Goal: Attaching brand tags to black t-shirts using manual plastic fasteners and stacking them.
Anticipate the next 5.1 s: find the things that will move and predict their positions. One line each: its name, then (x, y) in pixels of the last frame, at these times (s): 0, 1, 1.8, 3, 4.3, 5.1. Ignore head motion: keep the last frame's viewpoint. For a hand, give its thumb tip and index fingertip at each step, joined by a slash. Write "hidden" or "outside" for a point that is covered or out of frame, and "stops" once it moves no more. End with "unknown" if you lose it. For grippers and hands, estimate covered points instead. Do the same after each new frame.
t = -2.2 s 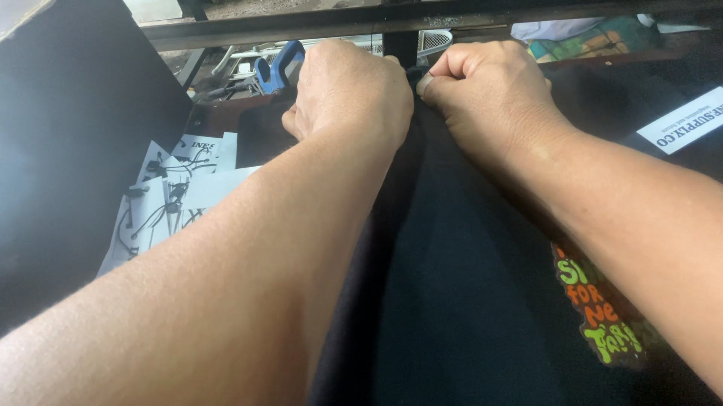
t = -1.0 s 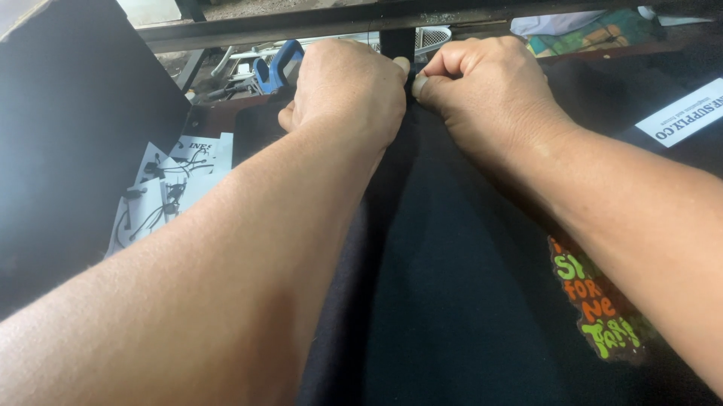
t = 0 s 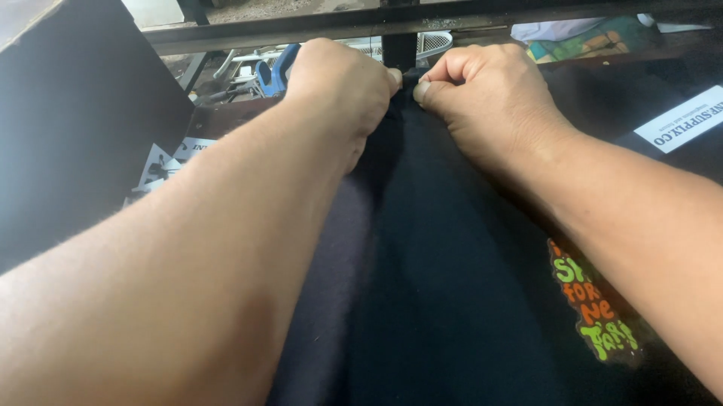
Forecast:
black t-shirt with orange and green print: (446, 259) (443, 258) (433, 258) (438, 259) (428, 249) (425, 231)
left hand: (342, 134)/(368, 97) (325, 130)/(360, 109) (336, 130)/(375, 89) (402, 61)/(403, 75) (368, 91)/(386, 80) (384, 53)/(354, 19)
right hand: (424, 90)/(424, 105) (425, 86)/(427, 96) (442, 91)/(426, 90) (420, 81)/(429, 95) (478, 49)/(460, 66) (536, 24)/(516, 39)

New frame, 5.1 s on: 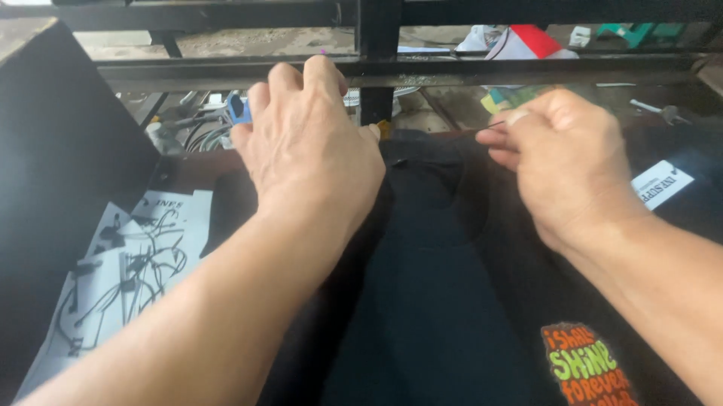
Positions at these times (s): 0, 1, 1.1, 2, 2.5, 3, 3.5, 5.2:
black t-shirt with orange and green print: (424, 316) (424, 316) (424, 316) (432, 370) (441, 321) (437, 341) (458, 325) (628, 355)
white brand tag with string: hidden (339, 187) (339, 187) (339, 187) (339, 187) (339, 187) (343, 172) (540, 110)
left hand: (371, 132)/(340, 97) (688, 401)/(645, 386) outside/(645, 405) outside outside outside outside (524, 294)/(510, 197)
right hand: (515, 115)/(498, 126) (646, 344)/(612, 330) (636, 355)/(610, 330) (699, 381)/(638, 342) (706, 255)/(638, 277) (547, 247)/(579, 162) (566, 238)/(574, 151) outside

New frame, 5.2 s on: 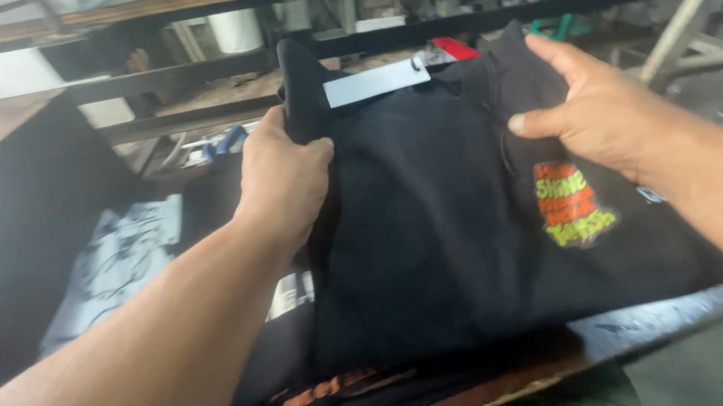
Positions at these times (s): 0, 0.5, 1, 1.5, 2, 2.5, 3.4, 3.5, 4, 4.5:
black t-shirt with orange and green print: (441, 209) (584, 165) (571, 198) (435, 157) stops
white brand tag with string: (376, 81) (476, 82) (481, 108) stops
left hand: (319, 151)/(323, 115) (464, 130)/(465, 109) (414, 190)/(439, 176) (282, 176)/(254, 158) (233, 230)/(202, 216) (120, 234)/(114, 230) (125, 241)/(124, 258) (141, 238)/(124, 261) (141, 252)/(128, 237) (141, 243)/(115, 239)

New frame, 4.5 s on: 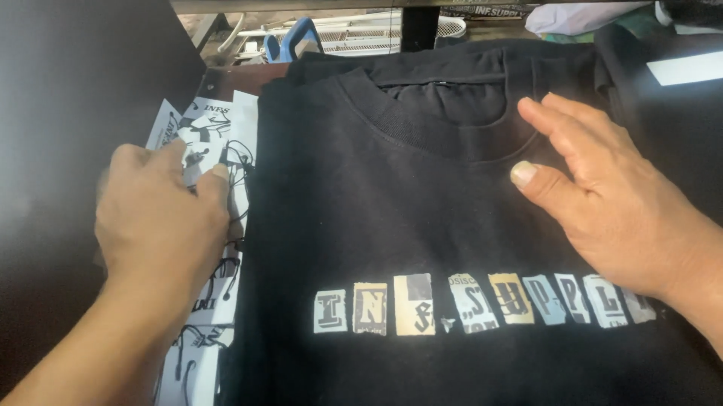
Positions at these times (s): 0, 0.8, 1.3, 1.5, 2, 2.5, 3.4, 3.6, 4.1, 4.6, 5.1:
white brand tag with string: hidden (173, 101) (101, 97) (77, 44) (407, 95) (352, 145) hidden hidden (294, 197) stops
left hand: (210, 164)/(177, 148) (165, 62)/(143, 67) (54, 23)/(77, 20) outside outside (320, 154)/(327, 104) (421, 100)/(420, 135) (365, 101)/(368, 123) (453, 92)/(462, 80) (440, 90)/(441, 92) (436, 93)/(437, 94)
right hand: (523, 166)/(527, 106) (524, 164)/(527, 102) (525, 160)/(528, 101) (523, 157)/(527, 99) (380, 199)/(355, 99) (486, 117)/(483, 143) (474, 103)/(479, 126) (483, 93)/(480, 121) (460, 81)/(467, 96) (464, 84)/(468, 106) (471, 90)/(465, 118)

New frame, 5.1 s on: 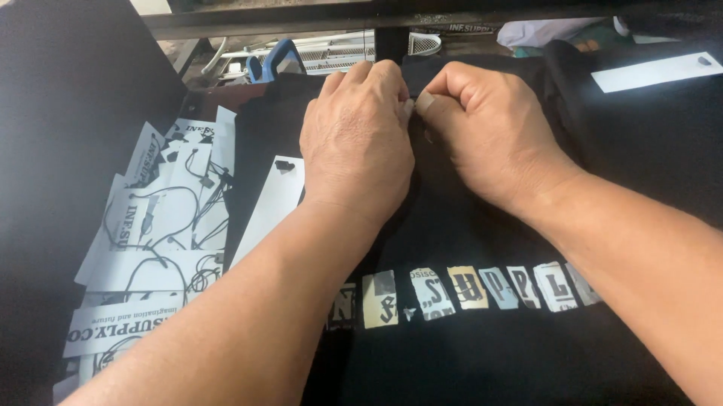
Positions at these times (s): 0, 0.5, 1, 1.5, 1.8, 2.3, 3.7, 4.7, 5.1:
left hand: (397, 106)/(398, 107) (385, 94)/(381, 101) (379, 96)/(376, 103) (385, 95)/(381, 100) (384, 99)/(388, 93) (385, 92)/(386, 95) (379, 86)/(382, 93) (375, 89)/(385, 98) (377, 91)/(383, 101)
right hand: (426, 101)/(422, 127) (422, 96)/(416, 94) (436, 93)/(427, 86) (414, 83)/(413, 89) (421, 76)/(414, 83) (422, 97)/(425, 94) stops

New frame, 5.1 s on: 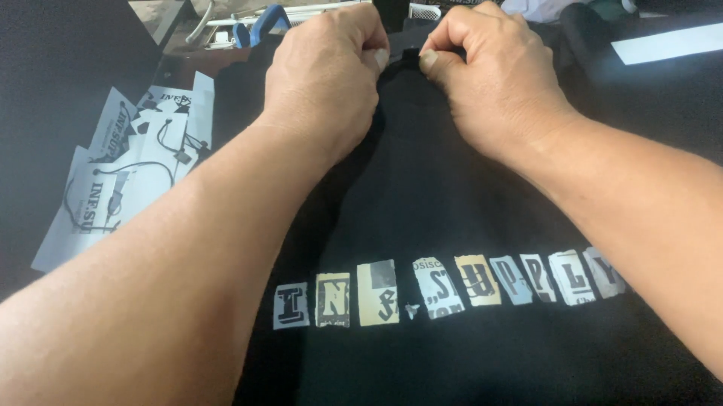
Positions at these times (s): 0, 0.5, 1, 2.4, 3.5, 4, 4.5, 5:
left hand: (373, 52)/(379, 65) (368, 50)/(378, 63) (368, 56)/(382, 63) (362, 61)/(378, 68) (383, 49)/(386, 56) (376, 49)/(383, 61) (379, 43)/(381, 60) (382, 31)/(394, 31)
right hand: (426, 55)/(429, 61) (426, 56)/(429, 62) (424, 55)/(428, 62) (426, 56)/(427, 62) (426, 57)/(427, 63) (426, 54)/(426, 61) (429, 53)/(427, 59) (419, 30)/(419, 39)

